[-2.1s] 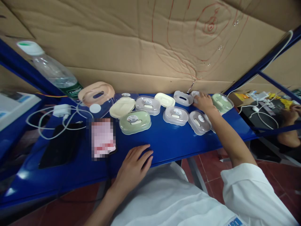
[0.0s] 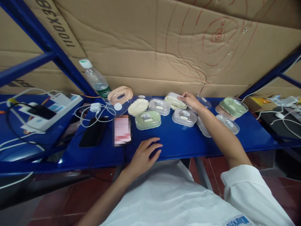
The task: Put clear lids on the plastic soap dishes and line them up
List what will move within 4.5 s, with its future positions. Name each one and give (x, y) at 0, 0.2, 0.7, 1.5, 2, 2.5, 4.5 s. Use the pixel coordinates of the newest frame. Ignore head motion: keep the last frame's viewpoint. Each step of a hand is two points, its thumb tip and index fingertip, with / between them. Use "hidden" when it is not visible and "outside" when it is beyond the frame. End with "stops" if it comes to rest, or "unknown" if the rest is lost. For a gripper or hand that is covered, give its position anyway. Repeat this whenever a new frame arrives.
gray slotted soap dish: (175, 99) (175, 97) (161, 105) (177, 129) (171, 131) (159, 137) (156, 136)
cream soap dish tray: (176, 102) (176, 101) (162, 112) (156, 146) (155, 142) hidden hidden
left hand: (158, 150)/(162, 146) (159, 151)/(163, 147) (161, 104)/(149, 94) (151, 158)/(153, 143) (157, 154)/(154, 137) (154, 158)/(157, 147) (154, 150)/(156, 141)
right hand: (175, 96)/(182, 98) (176, 91)/(183, 95) (169, 112)/(172, 111) (181, 144)/(177, 137) (178, 148)/(174, 137) (173, 150)/(166, 141) unknown

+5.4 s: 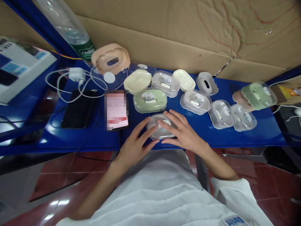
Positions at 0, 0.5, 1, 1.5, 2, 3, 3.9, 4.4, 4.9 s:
gray slotted soap dish: (161, 127) (161, 127) (165, 128) (164, 127) (161, 128) (177, 117) (179, 114) (188, 110) (191, 110)
clear plastic lid: (161, 125) (160, 125) (165, 125) (164, 125) (161, 126) (177, 114) (179, 112) (188, 108) (191, 107)
gray slotted soap dish: (207, 83) (207, 83) (207, 83) hidden hidden (206, 83) (153, 132) (155, 130) (155, 135)
cream soap dish tray: (184, 80) (184, 80) (184, 80) (184, 80) (184, 80) (184, 80) (184, 80) (184, 80) (181, 94)
left hand: (156, 140)/(158, 127) (154, 139)/(157, 126) (154, 139)/(161, 130) (154, 139)/(161, 129) (156, 139)/(157, 131) (167, 133)/(175, 120) (150, 144)/(149, 134) (152, 142)/(153, 132) (147, 145)/(153, 137)
right hand: (163, 141)/(156, 122) (160, 142)/(155, 122) (192, 112)/(187, 99) (181, 87)/(185, 79) unknown

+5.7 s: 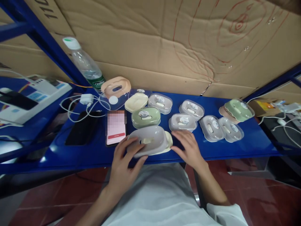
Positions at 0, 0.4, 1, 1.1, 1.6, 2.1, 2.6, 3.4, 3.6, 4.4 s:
gray slotted soap dish: (147, 141) (157, 139) (156, 138) (157, 139) (157, 140) (157, 140) (159, 141) (180, 115) (192, 93) (199, 100)
clear plastic lid: (141, 92) (141, 92) (141, 92) (141, 92) (141, 90) (140, 88) (158, 138) (180, 113) (193, 91) (200, 98)
green lidded soap dish: (146, 117) (146, 117) (146, 117) (146, 117) (146, 117) (146, 117) (146, 117) (146, 117) (146, 117) (152, 116)
left hand: (143, 153)/(144, 145) (154, 150)/(155, 142) (151, 155)/(153, 142) (152, 154)/(154, 141) (151, 154)/(154, 143) (150, 153)/(153, 143) (152, 154)/(138, 132) (146, 156)/(148, 143) (140, 153)/(145, 143) (145, 124)/(149, 119)
right hand: (169, 149)/(169, 133) (167, 149)/(163, 140) (168, 149)/(161, 141) (169, 150)/(164, 139) (143, 99)/(137, 90) (141, 98)/(137, 88) (165, 151)/(158, 137) (185, 128)/(179, 113) (192, 100)/(190, 90) (202, 104)/(198, 98)

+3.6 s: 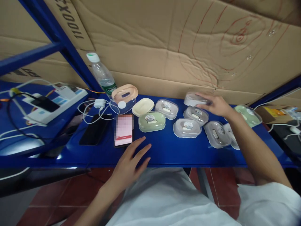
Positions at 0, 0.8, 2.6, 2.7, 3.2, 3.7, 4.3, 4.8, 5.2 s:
gray slotted soap dish: (197, 100) (203, 106) stops
clear plastic lid: (197, 97) (204, 104) stops
peach slotted soap dish: (125, 94) (125, 94) (125, 94) (125, 94) (125, 94) (125, 94) (126, 94) (148, 116) (159, 127)
cream soap dish tray: (143, 107) (143, 107) (143, 107) (144, 105) (143, 106) (156, 133) (158, 132) (160, 131) hidden
clear plastic lid: (123, 105) (123, 105) (123, 105) (123, 105) (124, 105) (141, 102) (155, 105) stops
green lidded soap dish: (152, 121) (158, 121) (173, 115) stops
left hand: (145, 156)/(151, 146) (150, 128)/(154, 124) (172, 132)/(177, 120) (156, 120)/(158, 109) (123, 104)/(117, 91) (133, 101)/(138, 97) (123, 96)/(113, 90) (136, 116)/(137, 112) (150, 137)/(152, 132)
right hand: (197, 106)/(194, 97) (206, 110)/(202, 105) (227, 139)/(242, 127) (212, 141)/(220, 127) (143, 126)/(138, 114) (154, 152)/(148, 143) (156, 148)/(148, 142) (166, 132)/(167, 116) (171, 135)/(166, 132)

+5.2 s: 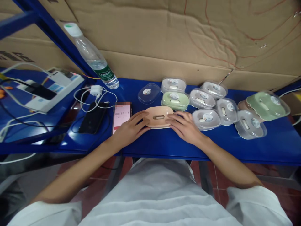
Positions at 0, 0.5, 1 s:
peach slotted soap dish: (159, 117) (161, 118) (152, 123)
left hand: (148, 128)/(151, 123) (151, 128)/(153, 126) (154, 100)/(149, 85)
right hand: (172, 126)/(166, 122) (169, 129)/(163, 124) (160, 136)/(155, 129)

